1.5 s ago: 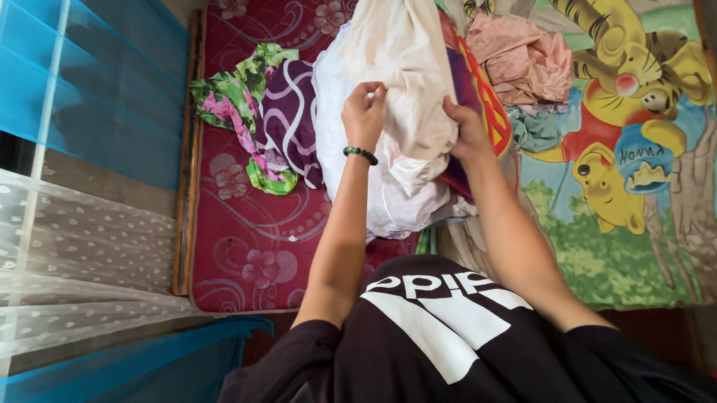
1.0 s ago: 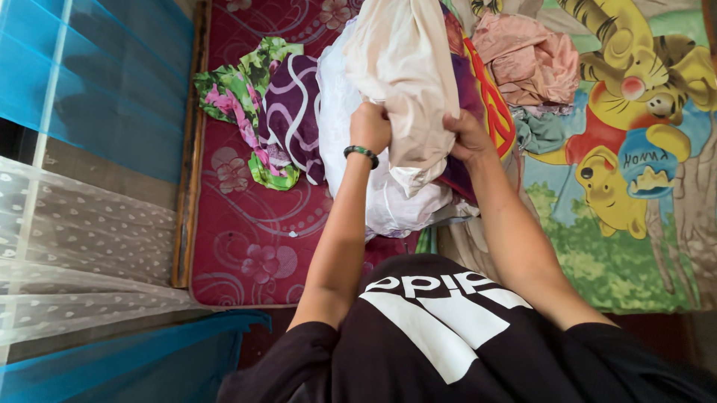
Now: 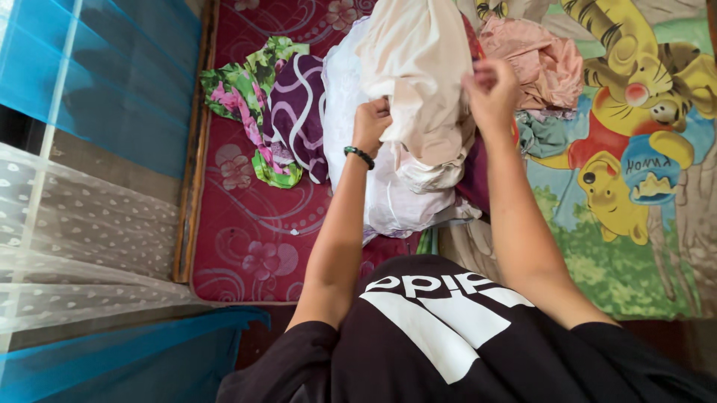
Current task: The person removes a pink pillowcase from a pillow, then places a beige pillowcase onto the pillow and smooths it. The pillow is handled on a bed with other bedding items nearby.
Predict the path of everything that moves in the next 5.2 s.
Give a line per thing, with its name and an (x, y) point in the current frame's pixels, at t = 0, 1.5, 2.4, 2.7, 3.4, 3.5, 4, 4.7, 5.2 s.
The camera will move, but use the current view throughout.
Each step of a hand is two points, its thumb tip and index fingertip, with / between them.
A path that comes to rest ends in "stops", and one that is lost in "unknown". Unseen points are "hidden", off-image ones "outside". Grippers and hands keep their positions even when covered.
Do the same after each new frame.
beige pillowcase: (419, 87) (419, 82) (415, 90) (394, 114) (379, 121) (374, 121) (370, 105) (356, 64) (355, 70)
Superman print pillow: (476, 118) (476, 118) (476, 118) (476, 118) (468, 129) (467, 128) (480, 136) (526, 115) (537, 124)
left hand: (393, 114)/(400, 104) (397, 132)/(401, 131) (396, 142)/(385, 129) (338, 88)/(338, 79) (398, 84)/(397, 73) (399, 96)/(395, 81) (398, 103)/(387, 82) (409, 51)/(377, 38) (425, 58)/(416, 49)
right hand: (453, 88)/(471, 79) (455, 104)/(464, 97) (430, 72)/(470, 45) (417, 108)/(426, 100) (439, 82)/(441, 26) (440, 91)/(431, 29) (435, 100)/(435, 72) (422, 74)/(440, 44) (391, 111)/(390, 84)

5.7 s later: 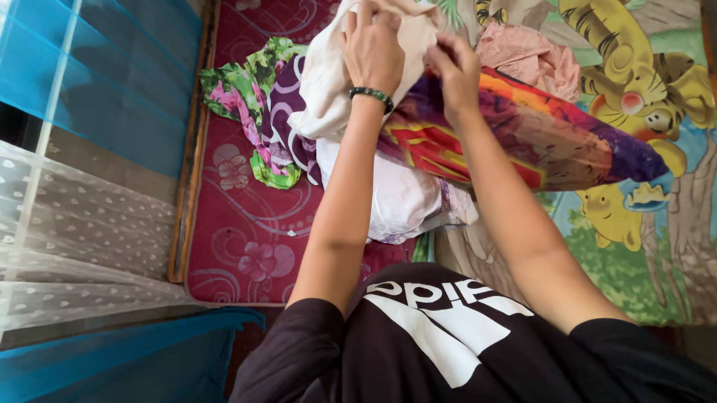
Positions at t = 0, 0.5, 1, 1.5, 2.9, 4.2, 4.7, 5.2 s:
beige pillowcase: (350, 65) (346, 83) (360, 83) (374, 58) (380, 63) (391, 67) (427, 75) (421, 83)
Superman print pillow: (521, 132) (522, 133) (519, 154) (529, 138) (525, 135) (530, 130) (545, 113) (542, 115)
left hand: (394, 19)/(385, 15) (388, 6)/(387, 10) (425, 63)/(432, 56) (420, 81)/(405, 58) (414, 66)/(405, 69) (374, 42)/(371, 18) (380, 42)/(367, 14) (356, 46)/(346, 25)
right hand: (423, 53)/(426, 39) (388, 129)/(397, 80) (381, 115)/(389, 92) (412, 113)/(417, 63) (419, 53)/(447, 36) (437, 63)/(438, 74) (528, 37)/(513, 37) (514, 65)/(505, 60)

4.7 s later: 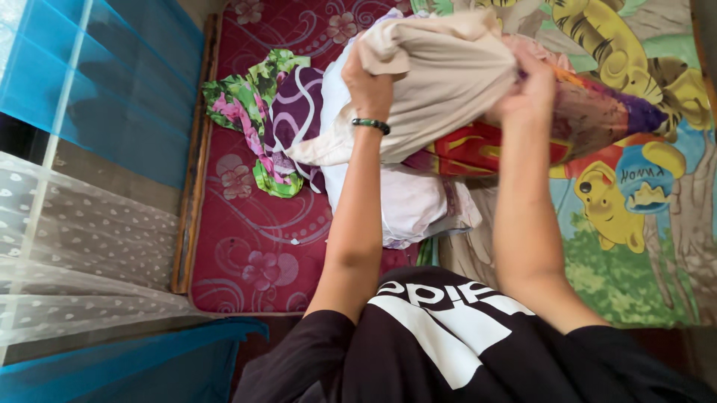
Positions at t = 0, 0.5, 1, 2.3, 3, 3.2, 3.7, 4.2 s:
beige pillowcase: (426, 84) (420, 92) (408, 100) (379, 84) (414, 91) (418, 92) (406, 94) (413, 89)
Superman print pillow: (543, 118) (540, 120) (540, 134) (530, 98) (514, 93) (515, 96) (513, 96) (501, 95)
left hand: (379, 53)/(367, 27) (356, 58)/(346, 38) (346, 74)/(342, 58) (306, 45)/(305, 41) (325, 60)/(327, 61) (379, 84)/(354, 78) (356, 77)/(338, 78) (373, 106)/(348, 102)
right hand: (523, 45)/(508, 45) (510, 72)/(502, 68) (480, 54)/(496, 63) (443, 17)/outside (488, 57)/(486, 63) (483, 57)/(479, 64) (487, 60)/(484, 59) (449, 105)/(451, 104)

